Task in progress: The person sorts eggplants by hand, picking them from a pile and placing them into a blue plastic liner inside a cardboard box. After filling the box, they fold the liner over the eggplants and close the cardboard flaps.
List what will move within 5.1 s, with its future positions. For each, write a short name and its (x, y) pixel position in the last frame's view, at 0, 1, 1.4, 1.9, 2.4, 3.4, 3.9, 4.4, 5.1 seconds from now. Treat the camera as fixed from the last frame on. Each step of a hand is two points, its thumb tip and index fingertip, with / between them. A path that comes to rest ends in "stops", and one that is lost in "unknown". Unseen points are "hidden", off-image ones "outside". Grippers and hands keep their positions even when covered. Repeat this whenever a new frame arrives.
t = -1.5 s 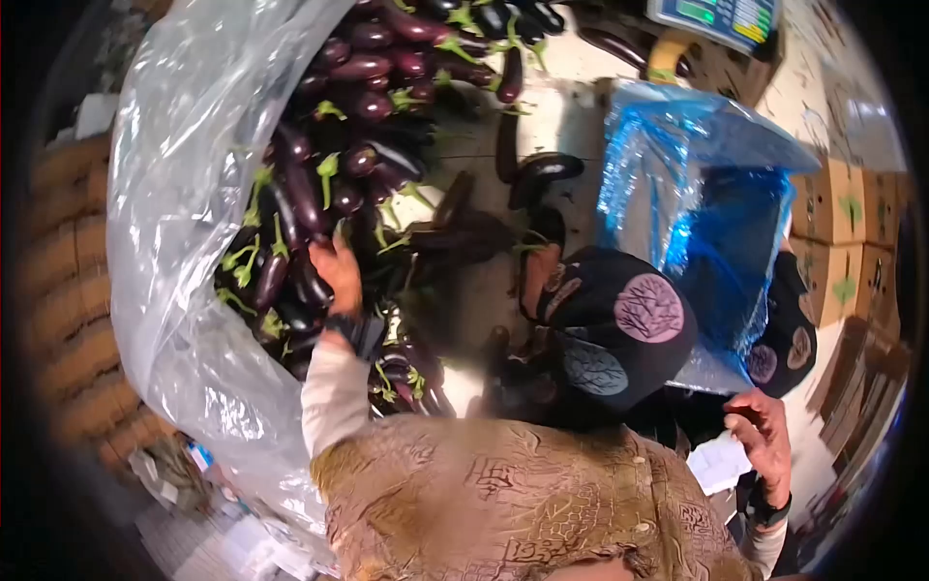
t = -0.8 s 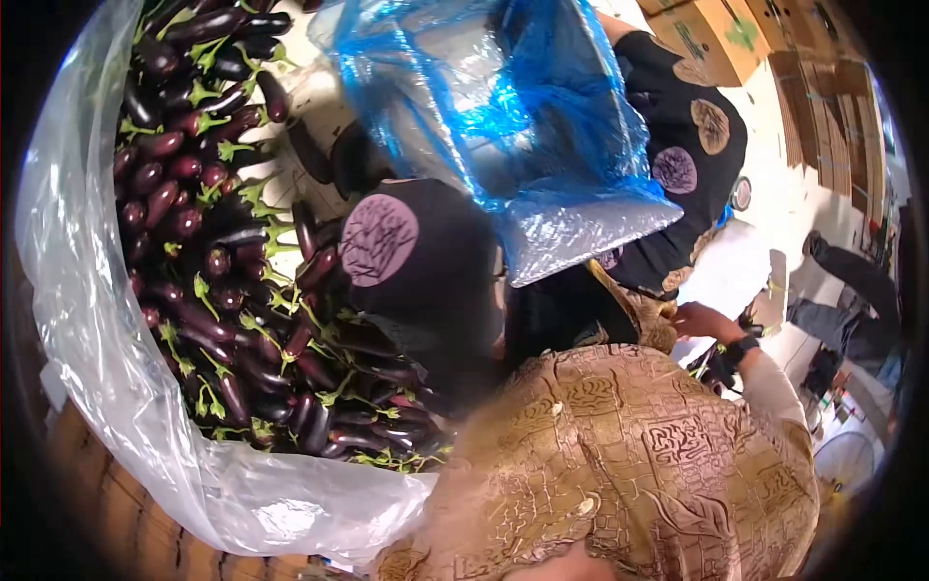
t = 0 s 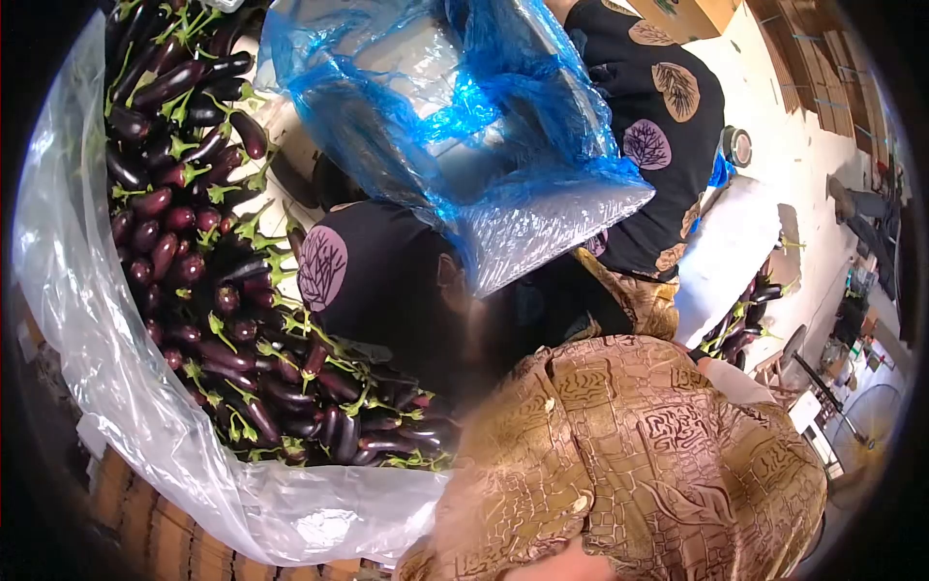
plump purple eggplant: hidden hidden hidden (326, 275) (326, 275) (299, 324) (275, 172) (446, 14) (478, 48)
right hand: (667, 332)/(658, 312) (659, 262)/(652, 254) (673, 250)/(673, 233) (642, 185)/(632, 175) (476, 199)/(463, 187) (501, 236)/(475, 211) (236, 240)/(232, 169) outside outside

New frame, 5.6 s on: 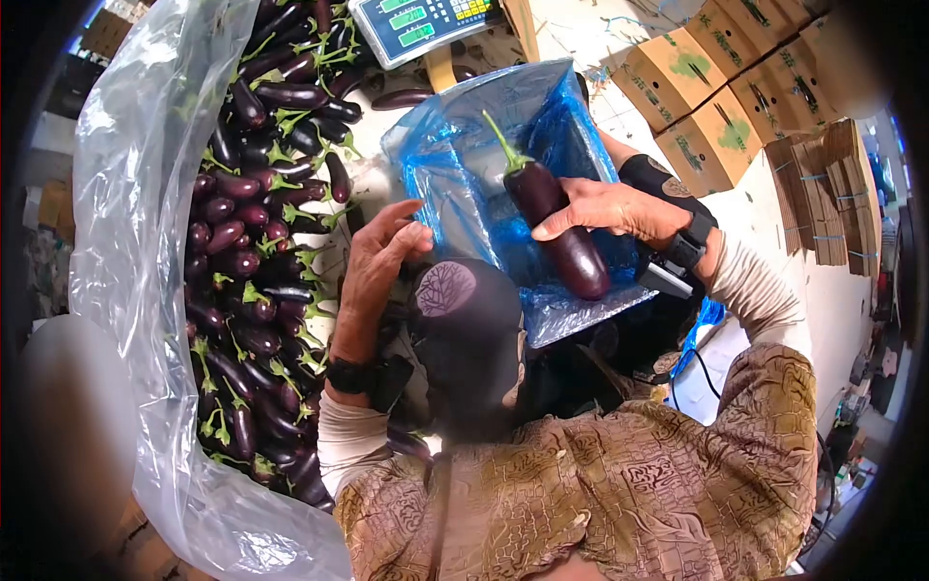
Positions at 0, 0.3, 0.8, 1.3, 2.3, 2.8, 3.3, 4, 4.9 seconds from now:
plump purple eggplant: (559, 228) (545, 229) hidden hidden hidden hidden hidden (496, 249) (496, 249)
long dark eggplant: hidden hidden (283, 286) (283, 286) (283, 286) (288, 265) (273, 258) (435, 96) (530, 192)
left hand: (416, 224)/(419, 205) (405, 253)/(408, 239) (418, 313)/(418, 304) (414, 348)/(414, 338) (307, 271)/(306, 270) (278, 270)/(291, 271) (307, 295)/(318, 271) (470, 230)/(434, 168) (413, 243)/(417, 230)
right hand: (541, 230)/(548, 213) (517, 226)/(538, 220) (482, 242)/(487, 237) (476, 278)/(470, 263) (552, 252)/(551, 237) (571, 256)/(570, 245) (516, 241)/(508, 226) (472, 170)/(459, 115) (516, 193)/(537, 171)

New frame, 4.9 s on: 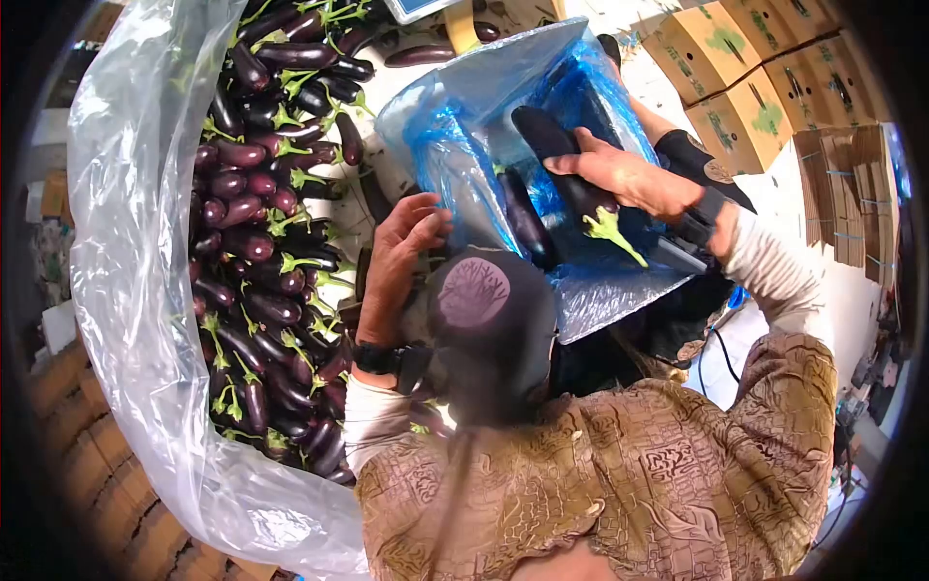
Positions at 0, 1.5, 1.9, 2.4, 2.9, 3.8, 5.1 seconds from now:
thick dark eggplant: hidden (311, 253) (308, 251) (309, 246) (486, 87) (541, 134) (497, 132)
left hand: (435, 216)/(438, 200) (334, 255)/(330, 266) (333, 257)/(324, 270) (315, 287)/(340, 256) (465, 185)/(446, 122) (402, 263)/(403, 254) (353, 288)/(366, 288)
right hand: (550, 163)/(570, 139) (615, 244)/(598, 212) (601, 252)/(584, 221) (601, 248)/(580, 217) (490, 118)/(468, 78) (524, 175)/(540, 155) (497, 205)/(495, 197)

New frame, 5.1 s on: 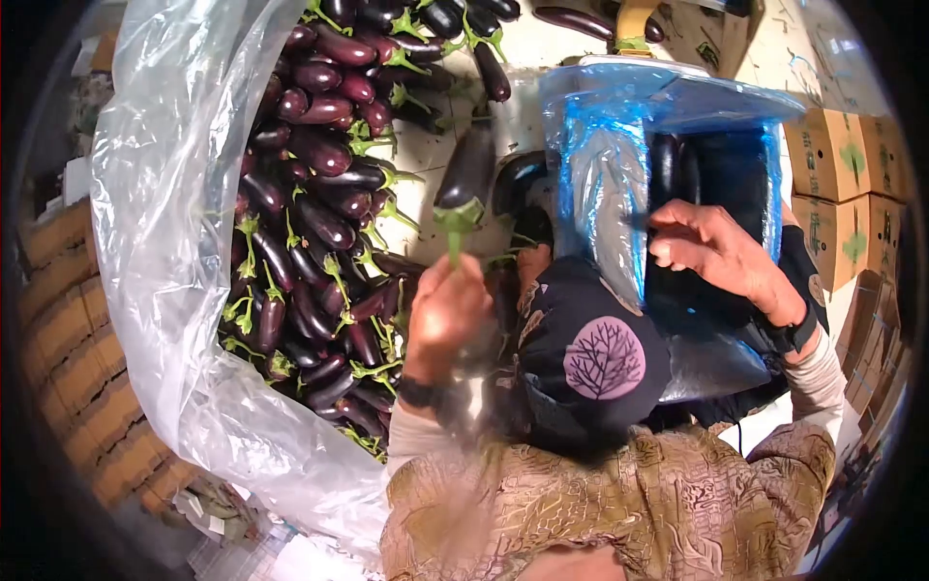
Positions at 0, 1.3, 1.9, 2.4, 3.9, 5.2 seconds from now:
scarred purple eggplant: (466, 171) (832, 178) (777, 212) (762, 252) hidden hidden
glossy curved eggplant: (353, 176) (353, 176) (353, 176) (353, 176) (353, 176) (672, 135)
left hand: (452, 259)/(467, 263) (819, 282)/(820, 178) (755, 218)/(757, 166) (546, 176)/(553, 157) (405, 187)/(401, 183) (622, 254)/(618, 212)
right hand: (662, 249)/(654, 233) (772, 274)/(834, 212) (799, 298)/(777, 202) (782, 301)/(776, 229) (709, 292)/(703, 252) (740, 197)/(704, 122)

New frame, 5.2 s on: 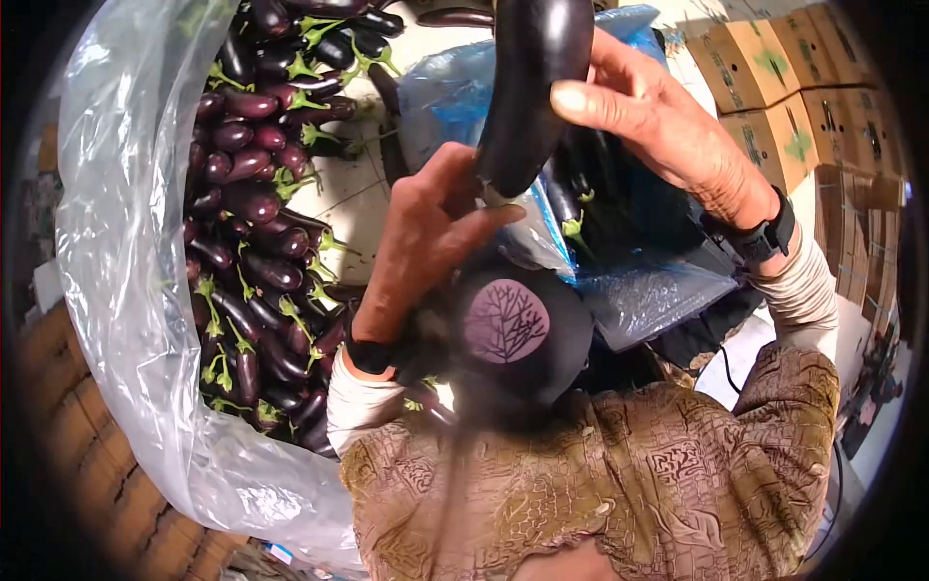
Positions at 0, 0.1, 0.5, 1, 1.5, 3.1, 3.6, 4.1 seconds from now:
glossy curved eggplant: (534, 87) (575, 84) (648, 188) (595, 183) (601, 177) (583, 195) stops
long purple eggplant: hidden hidden hidden hidden hidden (307, 231) (337, 214) (364, 134)
left hand: (503, 210)/(489, 173) (525, 209)/(521, 171) (455, 204)/(454, 186) (447, 266)/(442, 256) (440, 324)/(437, 316) (329, 244)/(328, 246) (362, 248)/(371, 238) (360, 342)/(411, 328)
right hand: (561, 105)/(523, 58) (608, 79)/(561, 25) (677, 199)/(644, 149) (622, 200)/(589, 185) (605, 183)/(594, 144) (683, 141)/(682, 119) (618, 184)/(611, 176) (530, 142)/(456, 97)

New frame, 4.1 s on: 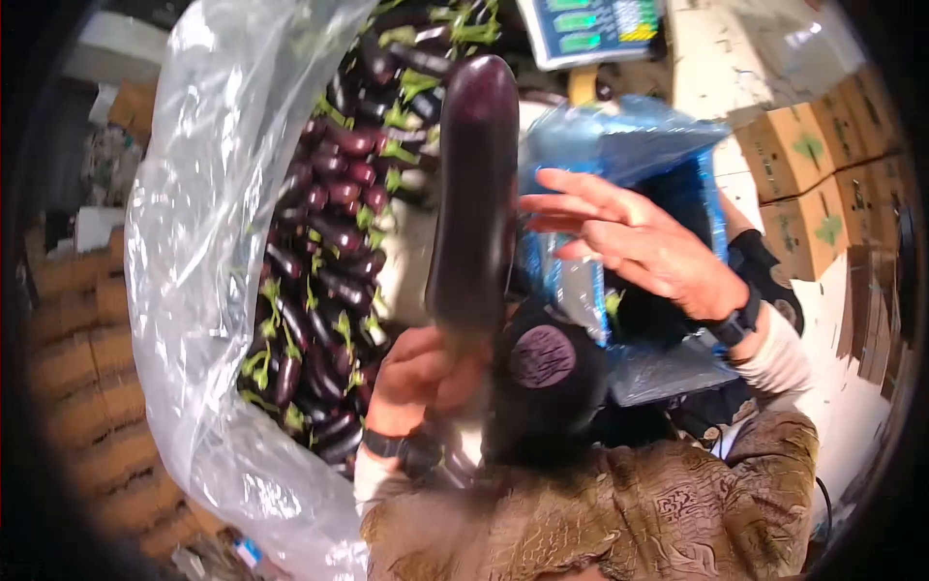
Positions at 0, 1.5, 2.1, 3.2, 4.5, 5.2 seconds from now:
long purple eggplant: (475, 196) (682, 233) (666, 235) (704, 248) (643, 209) (642, 231)
left hand: (442, 351)/(479, 352) (682, 295)/(678, 294) (670, 336)/(663, 308) (716, 306)/(726, 273) (418, 355)/(419, 344) (357, 288)/(358, 298)
right hand: (595, 223)/(546, 183) (721, 251)/(722, 220) (705, 276)/(716, 223) (721, 245)/(729, 218) (633, 236)/(631, 234) (671, 312)/(661, 297)

